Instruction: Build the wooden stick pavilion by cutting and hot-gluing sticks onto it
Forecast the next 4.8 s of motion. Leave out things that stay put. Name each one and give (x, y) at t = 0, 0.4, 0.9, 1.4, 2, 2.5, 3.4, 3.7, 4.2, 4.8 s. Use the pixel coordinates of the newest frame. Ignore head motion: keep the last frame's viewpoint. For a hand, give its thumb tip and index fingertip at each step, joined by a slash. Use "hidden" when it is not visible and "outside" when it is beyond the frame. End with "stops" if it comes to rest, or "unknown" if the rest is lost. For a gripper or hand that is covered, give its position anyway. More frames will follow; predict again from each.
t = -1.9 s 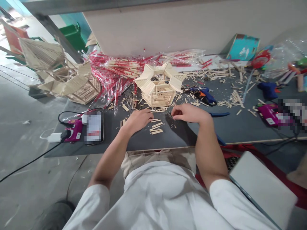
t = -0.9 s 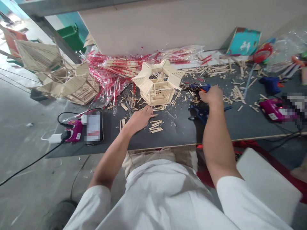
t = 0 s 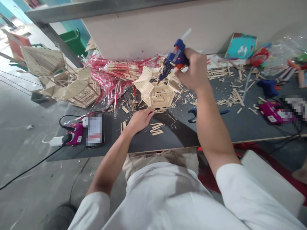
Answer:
blue hot glue gun: (174, 60) (175, 68) (172, 71) (171, 71) (172, 71) (175, 67) stops
right hand: (173, 70)/(174, 61) (174, 78)/(172, 65) (172, 80)/(169, 70) (174, 80)/(169, 70) (172, 80)/(170, 70) (170, 73)/(174, 67) (172, 73)/(173, 63) (171, 74)/(173, 65) (174, 74)/(172, 63) (172, 73)/(174, 64)

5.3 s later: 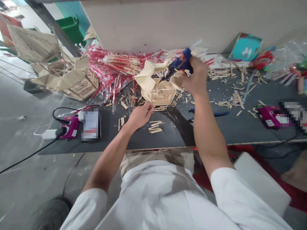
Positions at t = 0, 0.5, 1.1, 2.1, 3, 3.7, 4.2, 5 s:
blue hot glue gun: (179, 63) (180, 62) (180, 63) (199, 93) (204, 95) stops
short wooden stick: hidden hidden hidden (151, 110) (159, 105) (157, 90) stops
left hand: (153, 110)/(153, 109) (152, 108)/(152, 108) (152, 107)/(151, 107) (157, 110)/(154, 109) (158, 106)/(156, 110) (157, 112)/(156, 115) (158, 113)/(156, 116) (152, 104)/(152, 103)
right hand: (175, 71)/(179, 63) (175, 70)/(179, 62) (176, 69)/(180, 60) (202, 85)/(206, 88) (160, 100)/(158, 110) (156, 90)/(155, 103) (155, 90)/(156, 103) (160, 97)/(163, 92)

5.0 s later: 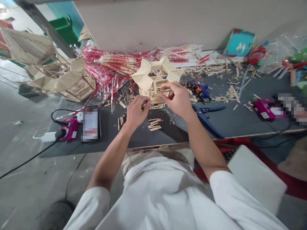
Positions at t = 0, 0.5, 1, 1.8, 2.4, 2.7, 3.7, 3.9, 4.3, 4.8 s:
left hand: (150, 101)/(150, 101) (147, 100)/(143, 92) (149, 101)/(144, 91) (149, 101)/(145, 90) (150, 101)/(145, 90) (149, 101)/(144, 91) (148, 101)/(145, 92) (148, 101)/(144, 92) (150, 107)/(152, 105) (156, 115)/(155, 115)
right hand: (158, 94)/(161, 90) (155, 96)/(154, 87) (154, 96)/(154, 87) (155, 97)/(153, 86) (156, 96)/(153, 85) (157, 88)/(156, 83) (149, 74)/(158, 74) (158, 64)/(163, 71) (202, 66)/(199, 76) (203, 69)/(198, 73)

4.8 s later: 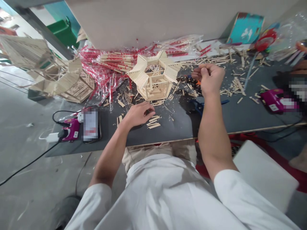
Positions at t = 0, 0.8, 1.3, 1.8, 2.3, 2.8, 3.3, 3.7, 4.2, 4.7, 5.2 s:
blue hot glue gun: (194, 83) (194, 83) (198, 81) (204, 74) (218, 59) (178, 62) (165, 47) (162, 56) stops
right hand: (202, 60)/(196, 66) (203, 73)/(203, 69) (193, 82)/(206, 79) (197, 80)/(212, 74) (204, 65)/(214, 62) (177, 70)/(182, 57) (166, 57)/(166, 47) (165, 65)/(166, 59) (163, 65)/(164, 59) stops

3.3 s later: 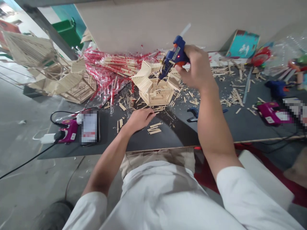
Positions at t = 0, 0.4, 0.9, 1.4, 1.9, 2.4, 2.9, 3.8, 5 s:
blue hot glue gun: (173, 58) (169, 66) (168, 66) (168, 66) (168, 66) (169, 66) (168, 66) (171, 59) (170, 60)
right hand: (172, 67)/(173, 57) (170, 74)/(171, 68) (168, 74)/(169, 68) (168, 75)/(169, 69) (168, 75)/(169, 70) (168, 77)/(167, 70) (168, 75)/(168, 68) (172, 67)/(171, 57) (175, 67)/(173, 59)

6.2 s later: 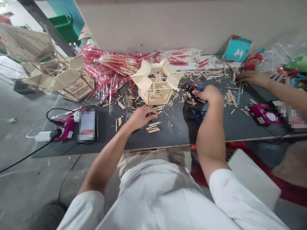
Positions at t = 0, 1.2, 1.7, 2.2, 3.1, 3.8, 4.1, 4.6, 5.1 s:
short wooden stick: (155, 114) (159, 117) (161, 110) (156, 91) (155, 89) stops
left hand: (157, 115)/(157, 116) (161, 120)/(160, 120) (159, 112)/(157, 117) (158, 115)/(156, 117) (157, 117)/(157, 119) (156, 117)/(157, 119) (156, 118)/(157, 120) stops
right hand: (193, 92)/(199, 92) (159, 124)/(160, 128) (160, 117)/(157, 122) (155, 96)/(155, 106) (153, 90)/(155, 101) (161, 90)/(160, 100) (173, 76)/(170, 77) (150, 80)/(157, 80) (156, 67)/(161, 71)

